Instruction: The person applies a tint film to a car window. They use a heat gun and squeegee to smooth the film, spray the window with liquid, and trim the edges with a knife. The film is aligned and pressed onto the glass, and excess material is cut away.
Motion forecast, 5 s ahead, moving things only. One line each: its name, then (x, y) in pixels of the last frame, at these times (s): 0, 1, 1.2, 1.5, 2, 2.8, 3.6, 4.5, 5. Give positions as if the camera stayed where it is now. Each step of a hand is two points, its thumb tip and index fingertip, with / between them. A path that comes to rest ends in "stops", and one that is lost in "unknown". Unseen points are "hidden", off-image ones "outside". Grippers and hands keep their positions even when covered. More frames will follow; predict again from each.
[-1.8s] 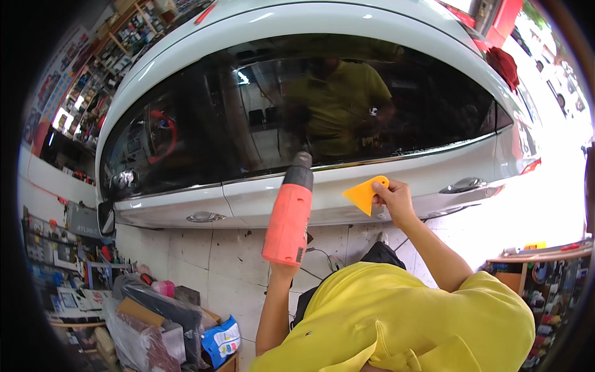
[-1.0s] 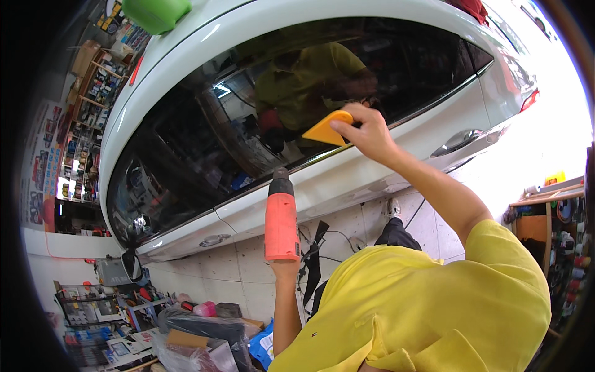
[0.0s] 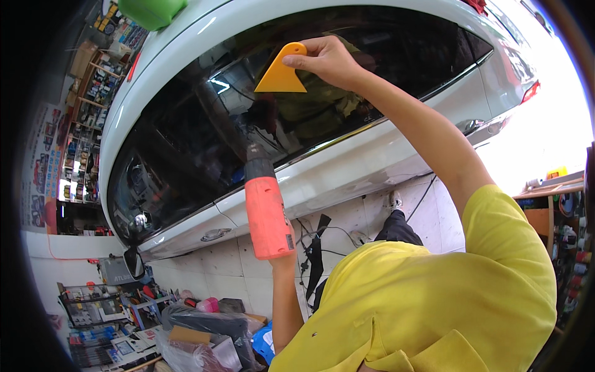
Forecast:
red heat gun: (267, 208) (279, 205) (256, 195) (281, 203) (269, 197) (275, 221) (268, 211) (260, 208) (272, 222)
yellow triangular squeegee: (281, 73) (281, 74) (280, 74) (279, 75) (278, 77) (248, 128) (272, 128) (214, 99) (250, 162)
left hand: (283, 222)/(277, 213) (291, 220)/(284, 213) (275, 210)/(267, 206) (295, 224)/(285, 212) (283, 214)/(274, 206) (287, 230)/(278, 221) (278, 221)/(270, 218) (277, 221)/(268, 215) (286, 238)/(274, 229)
right hand: (285, 59)/(284, 57) (282, 67)/(284, 63) (282, 67)/(282, 62) (281, 69)/(284, 65) (280, 72)/(281, 66) (256, 127)/(260, 119) (277, 128)/(279, 119) (216, 94)/(223, 88) (258, 162)/(259, 157)

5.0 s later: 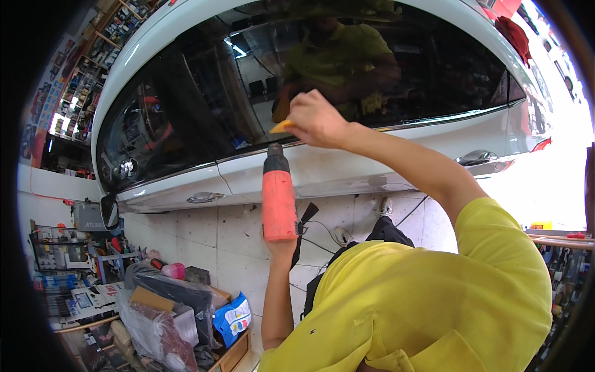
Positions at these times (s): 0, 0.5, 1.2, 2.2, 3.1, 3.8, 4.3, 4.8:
red heat gun: (278, 197) (281, 189) (299, 183) (353, 176) (347, 193) (365, 168) (370, 160) (365, 193)
yellow triangular squeegee: (281, 126) (307, 79) (311, 81) (379, 65) (356, 118) (427, 89) (404, 65) (373, 92)
left hand: (289, 217)/(279, 205) (293, 208)/(279, 197) (305, 202)/(300, 189) (365, 197)/(354, 185) (355, 214)/(342, 201) (373, 191)/(364, 176) (382, 184)/(372, 172) (377, 211)/(370, 200)
right hand: (289, 128)/(293, 123) (313, 78)/(319, 70) (316, 78)/(322, 68) (386, 64)/(390, 57) (366, 119)/(372, 112) (433, 89)/(438, 82) (408, 66)/(414, 59) (379, 94)/(388, 89)

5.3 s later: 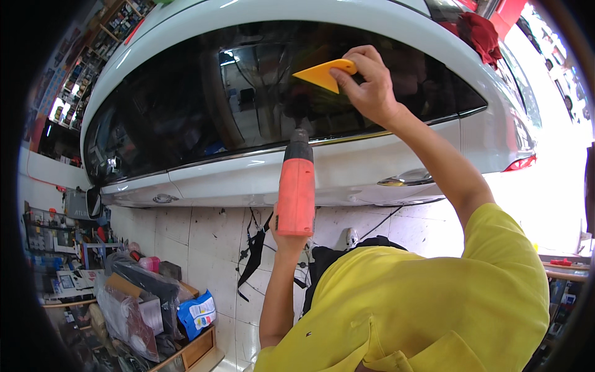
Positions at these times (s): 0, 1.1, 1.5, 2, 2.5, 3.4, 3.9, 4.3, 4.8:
red heat gun: (297, 189) (316, 180) (296, 186) (289, 174) (292, 173) (270, 180) (305, 188) (341, 186) (342, 183)
yellow triangular squeegee: (324, 74) (348, 73) (330, 122) (345, 115) (325, 78) (335, 93) (375, 89) stops
left hand: (307, 211)/(296, 198) (321, 201)/(314, 186) (311, 201)/(302, 191) (300, 191)/(293, 181) (299, 196)/(293, 181) (285, 195)/(277, 189) (315, 210)/(306, 192) (347, 206)/(338, 190) (348, 203)/(336, 187)
right hand: (332, 76)/(340, 69) (353, 75)/(359, 68) (336, 121)/(342, 115) (351, 118)/(354, 110) (329, 81)/(337, 74) (341, 98)/(347, 91) (383, 89)/(390, 83) stops

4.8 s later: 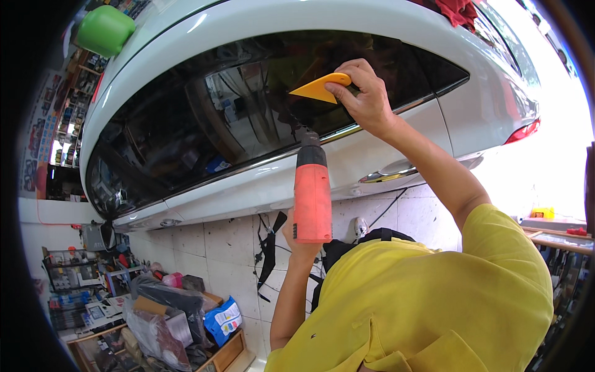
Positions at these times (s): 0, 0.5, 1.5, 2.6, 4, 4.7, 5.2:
red heat gun: (312, 193) (285, 205) (314, 197) (308, 211) (316, 214) (347, 188) (326, 215)
yellow triangular squeegee: (319, 88) (285, 103) (383, 117) (332, 96) (317, 129) (361, 77) (347, 106)
left hand: (323, 212)/(306, 199) (299, 218)/(291, 206) (328, 216)/(316, 202) (322, 227)/(302, 215) (331, 232)/(308, 216) (353, 212)/(336, 193) (335, 231)/(317, 217)
right hand: (327, 86)/(334, 77) (297, 102)/(299, 95) (390, 99)/(391, 100) (339, 95)/(338, 85) (327, 125)/(327, 121) (368, 80)/(372, 70) (358, 106)/(358, 100)

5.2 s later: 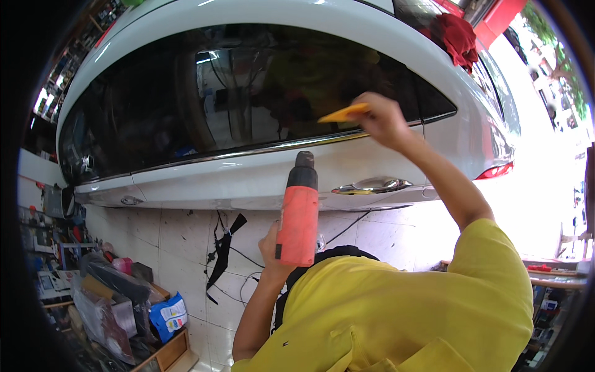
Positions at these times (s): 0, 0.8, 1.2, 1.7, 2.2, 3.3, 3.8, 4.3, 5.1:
red heat gun: (298, 216) (194, 211) (209, 207) (200, 201) (180, 203) (160, 239) (159, 258) (149, 286) (184, 277)
yellow triangular squeegee: (342, 113) (308, 136) (256, 107) (237, 124) (210, 117) (157, 159) (239, 144) (219, 189) (198, 247)
left hand: (304, 234)/(290, 216) (228, 227)/(213, 215) (231, 224)/(219, 212) (225, 218)/(215, 211) (208, 218)/(198, 211) (184, 251)/(172, 241) (184, 266)/(179, 265) (170, 287)/(167, 292) (195, 283)/(192, 281)
right hand: (352, 115)/(354, 110) (304, 135)/(309, 128) (243, 111)/(243, 103) (230, 123)/(224, 120) (203, 125)/(198, 120) (150, 161)/(145, 160) (229, 148)/(227, 146) (204, 187)/(208, 178) (185, 248)/(190, 246)

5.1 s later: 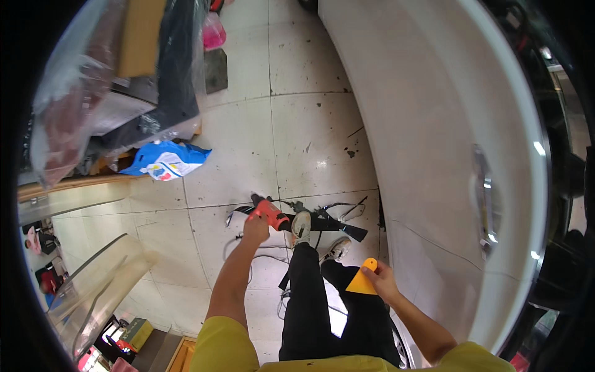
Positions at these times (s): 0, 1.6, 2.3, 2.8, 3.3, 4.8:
red heat gun: (268, 211) (294, 253) stops
left hand: (265, 228)/(262, 217) (448, 169)/(449, 150) (439, 96)/(447, 104) (374, 79)/(388, 82) (381, 75)/(391, 83) (463, 222)/(467, 203)

